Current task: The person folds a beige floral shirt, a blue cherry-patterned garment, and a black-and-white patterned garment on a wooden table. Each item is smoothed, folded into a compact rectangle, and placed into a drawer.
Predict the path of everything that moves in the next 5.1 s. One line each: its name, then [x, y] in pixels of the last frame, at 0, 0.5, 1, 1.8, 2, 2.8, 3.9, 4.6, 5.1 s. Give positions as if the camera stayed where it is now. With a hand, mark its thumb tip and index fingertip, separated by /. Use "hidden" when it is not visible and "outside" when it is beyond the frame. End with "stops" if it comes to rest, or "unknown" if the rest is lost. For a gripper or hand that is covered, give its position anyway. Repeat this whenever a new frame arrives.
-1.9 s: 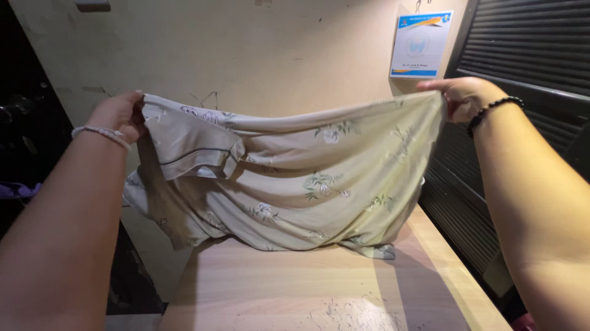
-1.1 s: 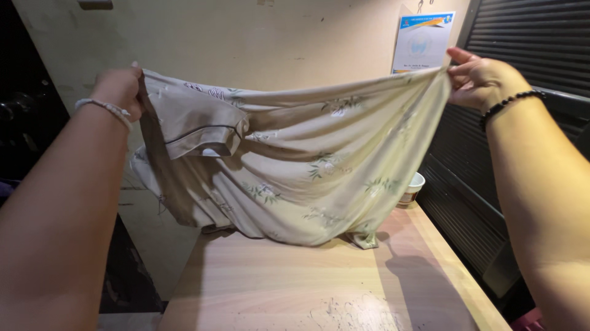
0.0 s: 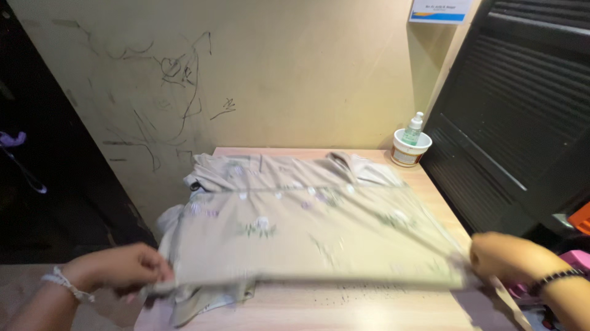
beige floral shirt: [309, 230] [313, 252] [292, 247] [297, 254] [286, 253] [298, 253] [291, 248] [290, 243] [298, 246]
left hand: [163, 280]/[171, 284] [211, 185]/[217, 186] [200, 182]/[191, 177] [211, 187]/[200, 185] [208, 191]/[197, 189] [208, 207]/[205, 202] [202, 183]/[196, 200] [236, 145]/[243, 149] [227, 181]/[228, 181]
right hand: [478, 266]/[481, 269] [390, 187]/[382, 175] [346, 168]/[350, 162] [373, 169]/[376, 160] [333, 174]/[335, 167] [223, 198]/[236, 199] [242, 177]/[243, 177] [253, 176]/[250, 169] [277, 168]/[271, 164]

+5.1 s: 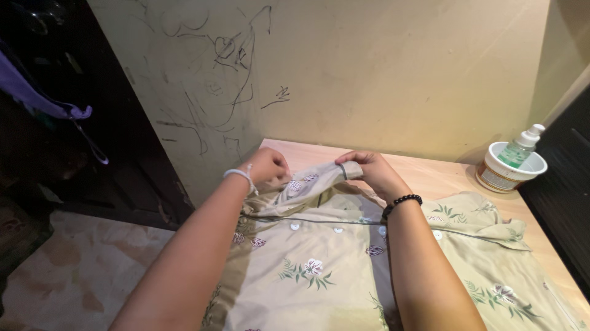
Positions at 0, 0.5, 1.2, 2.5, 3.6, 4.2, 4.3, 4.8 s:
beige floral shirt: [355, 262] [356, 262] [353, 259] [355, 261] [360, 270] [360, 270] [366, 275] [377, 275]
left hand: [285, 172]/[286, 172] [287, 164]/[286, 165] [245, 136]/[244, 137] [306, 234]/[302, 200] [337, 216]/[326, 188] [433, 230]/[434, 208] [448, 222]/[454, 206] [460, 219]/[464, 206]
right hand: [344, 169]/[338, 163] [350, 156]/[344, 151] [342, 183]/[348, 188] [317, 169]/[330, 175] [455, 197]/[444, 186] [500, 227]/[501, 228] [510, 236]/[507, 238] [506, 232]/[493, 214]

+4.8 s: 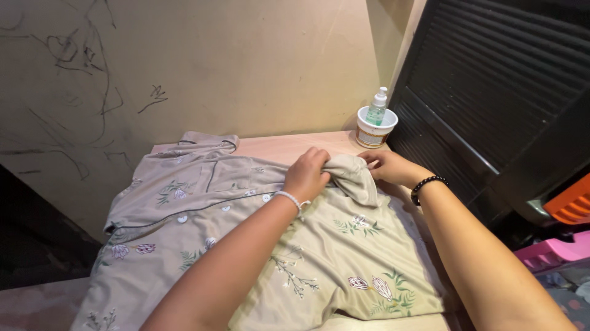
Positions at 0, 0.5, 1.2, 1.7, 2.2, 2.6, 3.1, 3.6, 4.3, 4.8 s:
beige floral shirt: [272, 244] [272, 245] [270, 237] [272, 234] [274, 228] [269, 217] [256, 226] [253, 212] [251, 212] [285, 236]
left hand: [326, 174]/[327, 162] [330, 198]/[322, 161] [277, 176]/[282, 166] [196, 153]/[182, 145] [161, 132]/[165, 130] [197, 140]/[185, 117] [330, 165]/[332, 160] [351, 138]/[348, 139] [341, 129]/[337, 115] [264, 203]/[262, 190]
right hand: [360, 175]/[352, 163] [361, 147]/[355, 147] [377, 143]/[380, 142] [374, 155]/[382, 159] [385, 111]/[369, 116] [359, 111]/[367, 99] [360, 127]/[369, 122] [369, 209]/[372, 196] [377, 224]/[384, 196] [374, 241]/[368, 207]

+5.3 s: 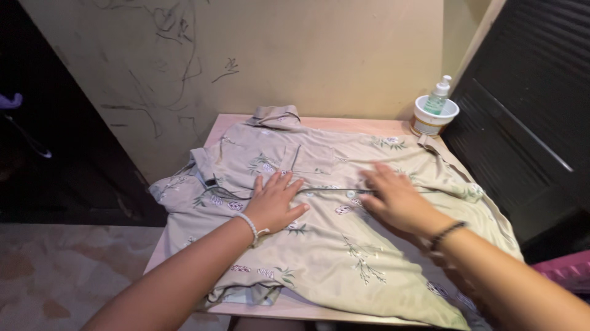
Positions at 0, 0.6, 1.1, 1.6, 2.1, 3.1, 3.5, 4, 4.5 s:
beige floral shirt: [327, 216] [330, 214] [344, 206] [342, 207] [339, 208] [352, 207] [345, 201] stops
left hand: [306, 210]/[301, 180] [267, 183]/[265, 166] [231, 287]/[227, 257] [216, 286]/[225, 278] [187, 302]/[183, 298] [221, 201]/[210, 207] [220, 198]/[220, 202] [197, 235]/[192, 240] [182, 258]/[169, 256]
right hand: [366, 199]/[365, 172] [354, 194]/[355, 171] [267, 256]/[271, 246] [266, 250]/[271, 245] [230, 328]/[237, 272] [307, 184]/[332, 194] [316, 249]/[341, 240] [310, 235]/[335, 239] [298, 258]/[320, 254]

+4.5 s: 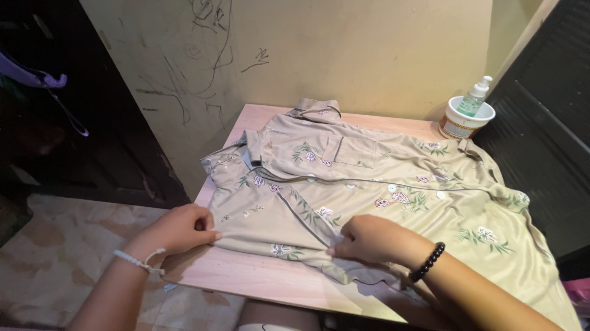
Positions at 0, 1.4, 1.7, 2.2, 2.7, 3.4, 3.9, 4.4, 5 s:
beige floral shirt: [378, 202] [372, 209] [368, 208] [368, 210] [367, 209] [370, 208] [358, 208] [354, 213] [340, 210]
left hand: [218, 238]/[205, 235] [306, 186]/[305, 180] [307, 184]/[304, 181] [306, 185]/[304, 182] [307, 187]/[302, 173] [301, 175]/[300, 157] [280, 181]/[277, 161] [277, 184]/[276, 163] [274, 166]/[269, 158]
right hand: [331, 251]/[352, 250] [315, 181]/[316, 174] [313, 178]/[317, 177] [313, 174]/[314, 174] [311, 177]/[311, 176] [313, 171]/[317, 163] [396, 194]/[403, 173] [447, 181]/[445, 166] [418, 157]/[426, 158]

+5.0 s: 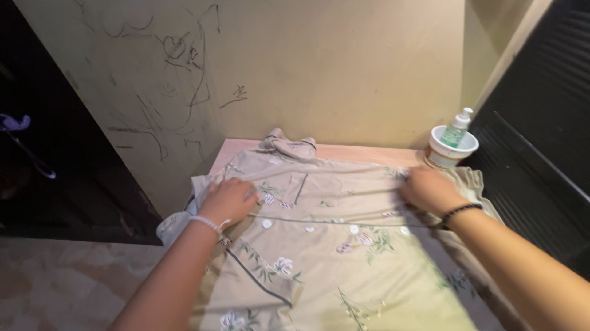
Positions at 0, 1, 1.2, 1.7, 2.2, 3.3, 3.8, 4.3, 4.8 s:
beige floral shirt: [327, 244] [328, 237] [329, 233] [340, 245] [347, 253] [346, 260] [352, 250] [353, 260] [336, 254]
left hand: [257, 199]/[252, 189] [264, 111]/[264, 116] [261, 112]/[265, 111] [265, 214]/[267, 210] [269, 243]/[268, 234] [255, 217]/[251, 205] [236, 247]/[223, 236] [238, 242]/[239, 238] [225, 257]/[228, 251]
right hand: [407, 186]/[415, 186] [318, 131]/[319, 123] [320, 139]/[316, 122] [322, 216]/[311, 203] [334, 228]/[334, 221] [404, 231]/[399, 217] [377, 290]/[372, 271] [307, 262]/[297, 225] [284, 176]/[280, 170]

